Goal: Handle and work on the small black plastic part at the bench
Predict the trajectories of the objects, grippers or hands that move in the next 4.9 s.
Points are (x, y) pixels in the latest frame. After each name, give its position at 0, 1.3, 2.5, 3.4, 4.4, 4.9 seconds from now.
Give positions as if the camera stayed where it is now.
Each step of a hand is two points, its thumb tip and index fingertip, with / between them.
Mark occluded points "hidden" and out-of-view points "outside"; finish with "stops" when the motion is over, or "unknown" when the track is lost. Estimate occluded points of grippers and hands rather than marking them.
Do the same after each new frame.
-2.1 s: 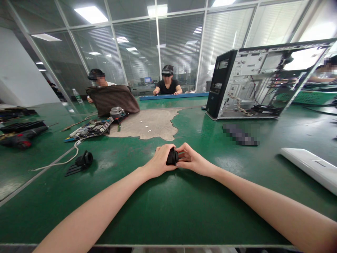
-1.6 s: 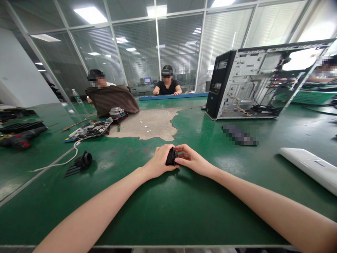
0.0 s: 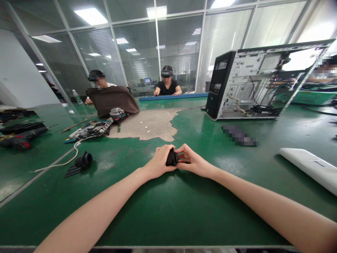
right hand: (177, 166)/(177, 154) (177, 167)/(177, 154) (177, 162)/(176, 153) (177, 165)/(178, 155) (174, 162)/(175, 151) (176, 159)/(175, 155)

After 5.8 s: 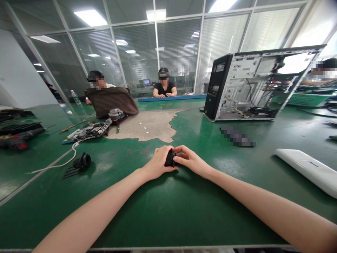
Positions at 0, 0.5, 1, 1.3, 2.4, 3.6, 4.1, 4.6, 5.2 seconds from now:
right hand: (175, 158)/(174, 153) (175, 159)/(176, 155) (176, 162)/(176, 156) (175, 160)/(174, 154) (175, 159)/(175, 153) (176, 161)/(175, 155) (176, 164)/(176, 155) stops

